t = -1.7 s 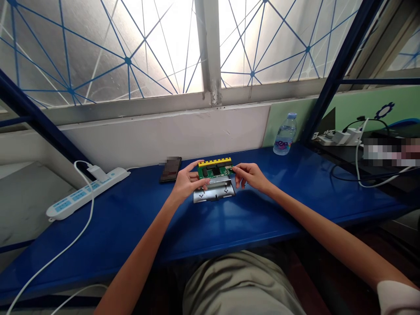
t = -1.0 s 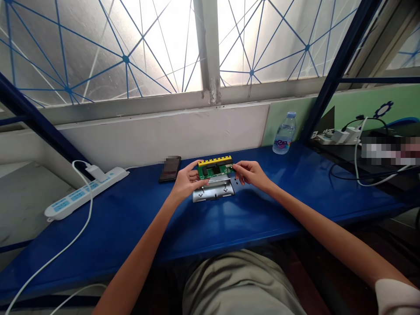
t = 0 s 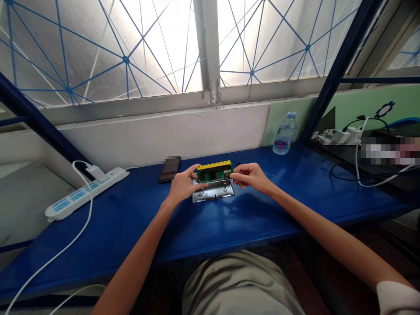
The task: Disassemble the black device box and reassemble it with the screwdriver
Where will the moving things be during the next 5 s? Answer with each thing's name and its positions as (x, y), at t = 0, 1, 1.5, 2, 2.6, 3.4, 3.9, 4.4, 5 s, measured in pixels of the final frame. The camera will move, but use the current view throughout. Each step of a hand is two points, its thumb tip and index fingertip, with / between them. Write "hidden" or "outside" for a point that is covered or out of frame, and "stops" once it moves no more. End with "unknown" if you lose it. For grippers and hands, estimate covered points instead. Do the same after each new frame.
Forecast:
green circuit board with yellow ports: (215, 171) (214, 174) (214, 170) (215, 168) (214, 171) (214, 171) (216, 171) (217, 176) (214, 187)
left hand: (208, 184)/(200, 167) (208, 184)/(204, 175) (209, 184)/(202, 167) (210, 181)/(205, 164) (202, 168)/(204, 166) (201, 167)/(202, 175) (204, 172)/(207, 168) (209, 184)/(207, 168) (208, 200)/(208, 181)
right hand: (232, 176)/(234, 180) (233, 168)/(236, 181) (232, 168)/(239, 180) (232, 168)/(238, 178) (232, 170)/(236, 180) (234, 170)/(232, 176) (232, 169)/(230, 172) (228, 180)/(228, 168) (226, 194)/(226, 177)

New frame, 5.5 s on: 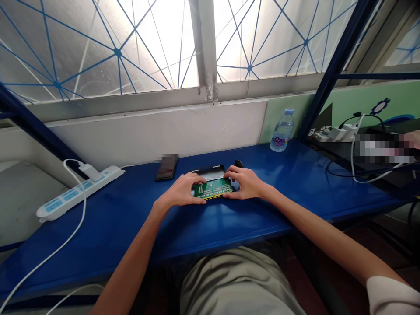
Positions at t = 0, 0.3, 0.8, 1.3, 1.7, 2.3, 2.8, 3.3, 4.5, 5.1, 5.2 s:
black and yellow screwdriver: (240, 164) (240, 164) (240, 164) (240, 164) (240, 164) (240, 164) (240, 164) (243, 169) (249, 150) stops
left hand: (206, 202)/(207, 184) (207, 203)/(207, 185) (208, 203)/(207, 185) (207, 203)/(206, 186) (207, 201)/(206, 185) (208, 201)/(207, 184) (213, 197)/(209, 183) (219, 199)/(216, 183) (217, 196)/(215, 182) stops
right hand: (224, 196)/(224, 180) (224, 196)/(224, 180) (224, 198)/(224, 181) (224, 198)/(224, 182) (224, 197)/(224, 181) (223, 195)/(224, 180) (233, 165)/(235, 162) (234, 164)/(241, 161) (248, 142)/(247, 142) stops

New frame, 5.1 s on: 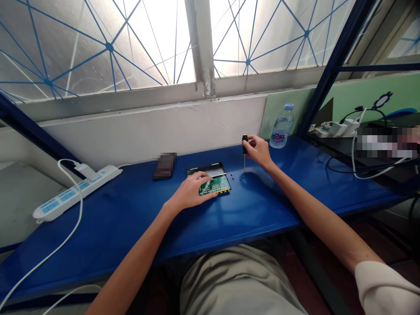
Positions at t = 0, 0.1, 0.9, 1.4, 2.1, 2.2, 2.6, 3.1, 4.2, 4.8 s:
black and yellow screwdriver: (245, 150) (246, 149) (226, 149) (213, 159) (211, 162) (210, 162) (209, 165) stops
small black screw: (245, 171) (244, 171) (221, 177) hidden hidden hidden hidden hidden hidden hidden
left hand: (216, 194)/(214, 181) (215, 194)/(214, 181) (216, 196)/(215, 181) (215, 198)/(213, 188) (215, 187)/(214, 187) (215, 185)/(215, 186) (218, 185)/(216, 189) (216, 185)/(216, 188) stops
right hand: (244, 142)/(244, 142) (244, 141)/(244, 142) (228, 141)/(230, 139) (213, 155)/(216, 150) (210, 163)/(215, 155) (209, 166)/(214, 156) (205, 171)/(208, 150) (209, 172)/(204, 148) (208, 177)/(205, 149) (206, 177)/(206, 150)

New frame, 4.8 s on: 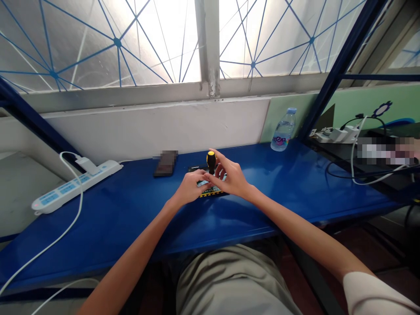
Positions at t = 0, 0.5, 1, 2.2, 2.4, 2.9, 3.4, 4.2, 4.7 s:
right hand: (207, 175)/(209, 149) (211, 174)/(210, 156) (210, 175)/(212, 162) (209, 175)/(211, 158) stops

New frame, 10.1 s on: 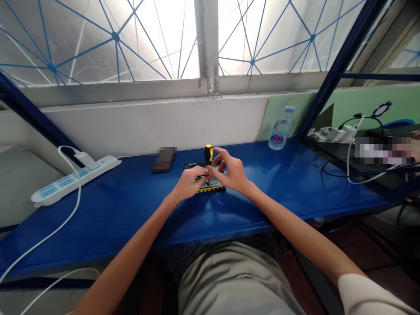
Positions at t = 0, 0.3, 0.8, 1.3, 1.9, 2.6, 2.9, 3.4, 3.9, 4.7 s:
black and yellow screwdriver: (209, 158) (209, 158) (209, 157) (207, 160) (208, 160) (229, 144) (247, 141) (245, 146) (242, 149) (228, 147)
small black screw: hidden hidden hidden hidden hidden (240, 177) (240, 177) (240, 177) (240, 176) (220, 180)
left hand: (209, 178)/(212, 181) (210, 178)/(212, 182) (212, 179)/(212, 180) (212, 179)/(212, 183) (212, 179)/(212, 183) (215, 182)/(215, 178) (216, 187)/(216, 181) (216, 188)/(215, 179) (215, 188)/(215, 179) (218, 184)/(218, 179)
right hand: (209, 168)/(212, 152) (210, 169)/(212, 152) (209, 168)/(211, 144) (210, 171)/(207, 146) (208, 170)/(209, 147) (227, 149)/(235, 128) (246, 143)/(252, 127) (243, 148)/(246, 132) (241, 150)/(244, 135) (226, 150)/(232, 133)

